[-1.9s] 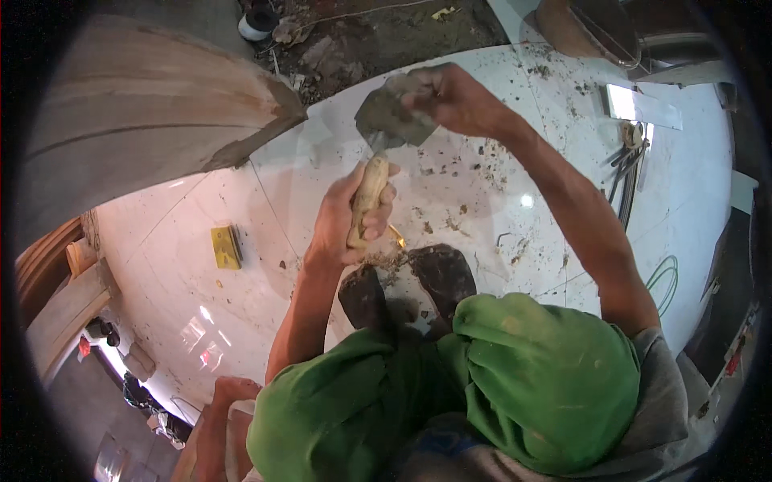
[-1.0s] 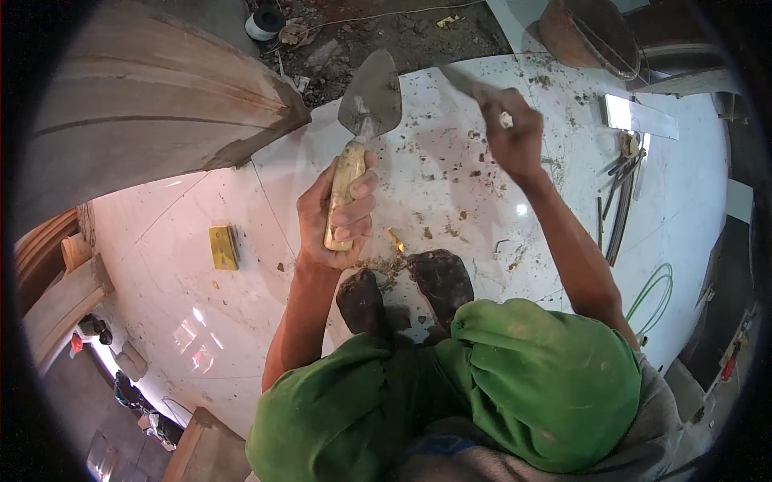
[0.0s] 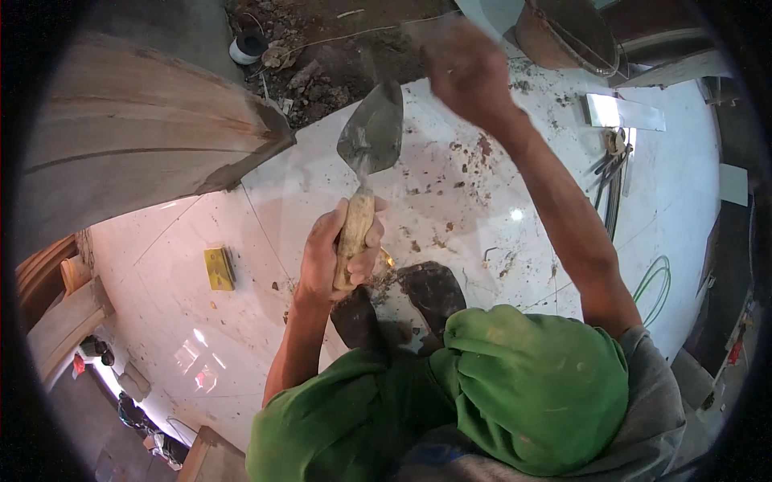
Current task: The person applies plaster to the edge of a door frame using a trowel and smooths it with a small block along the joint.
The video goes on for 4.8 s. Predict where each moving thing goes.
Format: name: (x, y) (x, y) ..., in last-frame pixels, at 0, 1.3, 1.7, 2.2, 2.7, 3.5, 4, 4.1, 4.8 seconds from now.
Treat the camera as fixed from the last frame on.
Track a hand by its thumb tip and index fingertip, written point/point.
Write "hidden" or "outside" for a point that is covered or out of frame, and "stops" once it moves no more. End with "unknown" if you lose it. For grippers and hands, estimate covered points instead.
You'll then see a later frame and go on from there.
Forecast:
pointed trowel with wooden handle: (364, 181) (369, 212) (369, 236) (367, 220) (353, 223) (430, 276) (443, 229) (423, 206) (380, 208)
small flat rectangular scraper: (422, 42) (570, 223) (571, 249) (572, 232) (555, 231) (555, 231) hidden hidden hidden
left hand: (336, 199)/(380, 203) (359, 229)/(367, 232) (352, 255)/(356, 255) (366, 254)/(359, 260) (374, 258)/(369, 243) (241, 228)/(259, 231) (196, 196)/(203, 179) (198, 206)/(199, 182) (174, 266)/(175, 255)
right hand: (429, 55)/(421, 33) (585, 232)/(579, 225) (585, 254)/(578, 252) (583, 225)/(581, 220) (375, 230)/(372, 238) (442, 306)/(452, 304) (459, 279)/(465, 269) (444, 249)/(450, 236) (423, 206)/(423, 198)

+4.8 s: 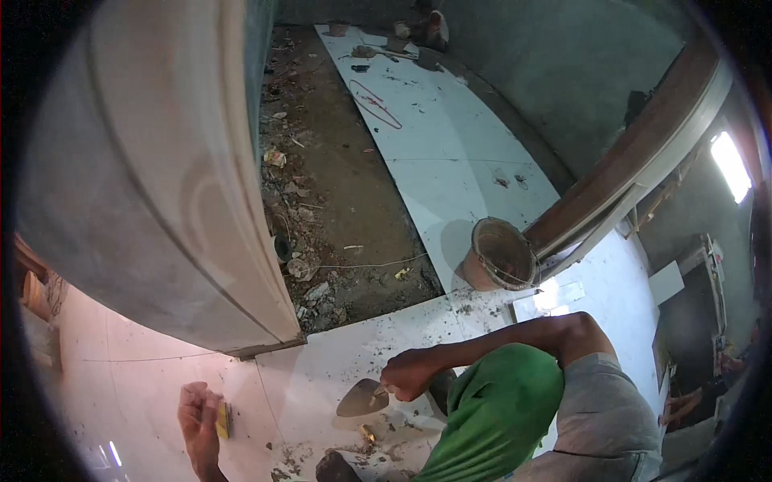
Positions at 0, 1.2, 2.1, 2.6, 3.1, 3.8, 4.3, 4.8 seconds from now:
pointed trowel with wooden handle: (375, 394) (349, 207) (346, 213) stops
black and white string spool: (281, 248) (281, 248) (362, 196) (402, 172) (418, 199) (440, 206) stops
left hand: (208, 397)/(207, 389) (341, 460)/(376, 453) (363, 439)/(379, 445) (355, 420)/(369, 436) stops
right hand: (404, 393)/(403, 389) (335, 218)/(341, 210) (357, 136)/(370, 126) (395, 180)/(406, 170) (402, 201)/(415, 191) (287, 278)/(281, 265) (281, 288)/(278, 279) (304, 242)/(304, 233)

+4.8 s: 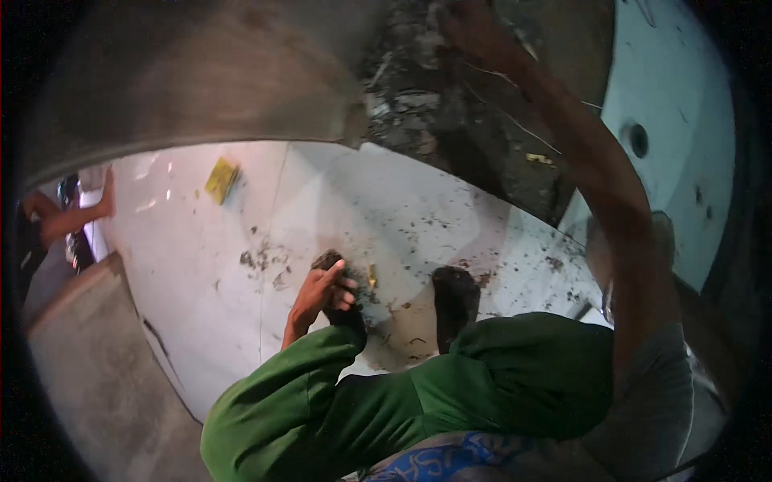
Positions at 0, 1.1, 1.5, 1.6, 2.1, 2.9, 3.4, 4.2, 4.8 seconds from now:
pointed trowel with wooden handle: (523, 43) (523, 43) (522, 36) (528, 35) (526, 107) (453, 139) (448, 144) (455, 150) (453, 152)
left hand: (343, 263)/(351, 289) (347, 263)/(350, 286) (349, 259)/(349, 286) (351, 258)/(352, 283) (351, 259)/(351, 273) (350, 260)/(347, 289) stops
right hand: (440, 35)/(448, 25) (666, 133)/(675, 128) (518, 78)/(531, 66) (524, 77)/(537, 66) (547, 120)/(550, 108) (477, 141)/(479, 123) (470, 132)/(476, 107) (481, 142)/(488, 122) (477, 149)/(482, 123)

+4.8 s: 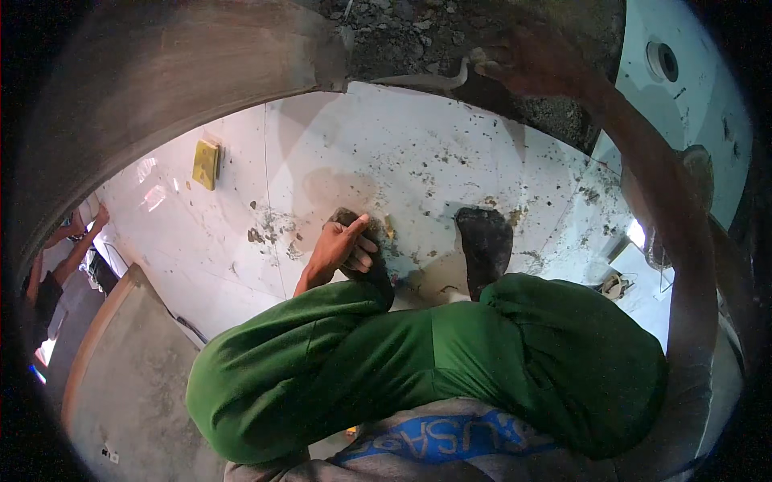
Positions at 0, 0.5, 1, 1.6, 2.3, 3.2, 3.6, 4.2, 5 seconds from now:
pointed trowel with wooden handle: (458, 75) (431, 71) (453, 55) (483, 66) (453, 64) (467, 24) (434, 38) (472, 18) outside
right hand: (486, 68)/(486, 39) (458, 65)/(457, 37) (474, 51)/(478, 23) (505, 69)/(507, 50) (505, 71)/(499, 50) (528, 53)/(518, 32) (479, 23)/(487, 5) (523, 20)/outside outside

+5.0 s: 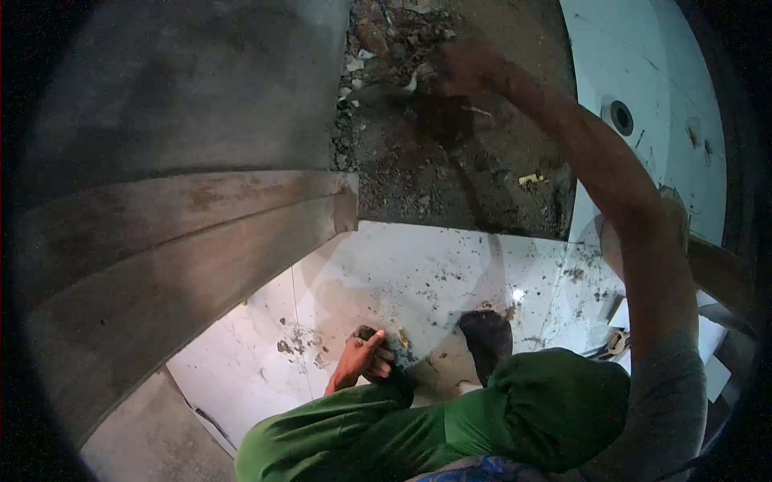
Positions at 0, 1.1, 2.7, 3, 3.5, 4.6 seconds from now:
pointed trowel with wooden handle: (410, 84) (398, 52) (402, 5) (479, 97) (447, 99) (463, 109)
left hand: (380, 331)/(385, 346) (373, 334)/(381, 359) (374, 335)/(378, 344) (374, 334)/(379, 349) (370, 334)/(377, 350) (266, 425)/(313, 404)
right hand: (443, 80)/(438, 59) (428, 53)/(443, 32) (430, 17)/(442, 3) (511, 89)/(507, 62) (478, 78)/(482, 52) (468, 133)/(479, 124)

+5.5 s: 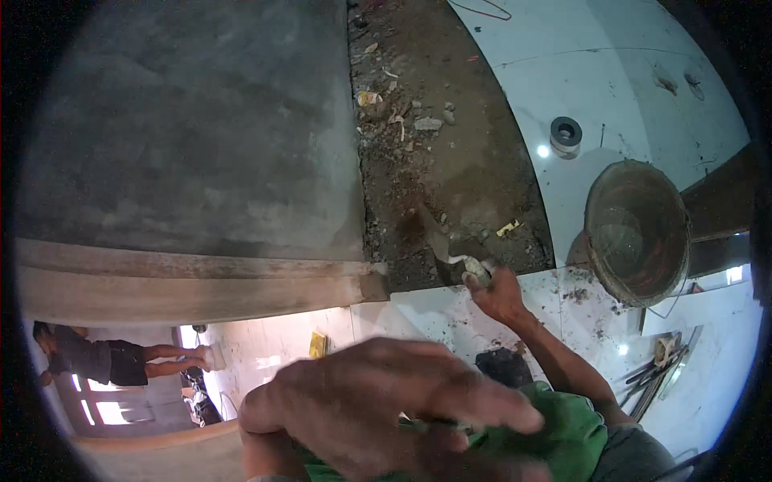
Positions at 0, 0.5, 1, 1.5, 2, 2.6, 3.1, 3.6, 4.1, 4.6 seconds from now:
pointed trowel with wooden handle: (451, 255) (453, 213) (451, 224) (426, 234) (444, 242) (415, 273) (401, 281) (414, 285) (397, 269) (408, 278)
small flat rectangular scraper: hidden hidden hidden (588, 407) (589, 410) (531, 330) (438, 257) (452, 241) (446, 276) (438, 240)
left hand: (452, 470)/(515, 415) (446, 301)/(443, 291) (445, 275)/(456, 274) (408, 259)/(421, 261) (426, 267)/(430, 268) (406, 303)/(407, 309) (399, 310)/(397, 322) (399, 306)/(405, 318) (391, 292)/(395, 307) (391, 296)/(409, 302)
right hand: (468, 279)/(479, 274) (470, 249)/(482, 228) (463, 275)/(473, 253) (642, 363)/(641, 357) (570, 430)/(600, 411) (542, 349)/(543, 338) (456, 274)/(444, 256) (461, 240)/(459, 239) (458, 273)/(460, 262) (470, 248)/(454, 235)

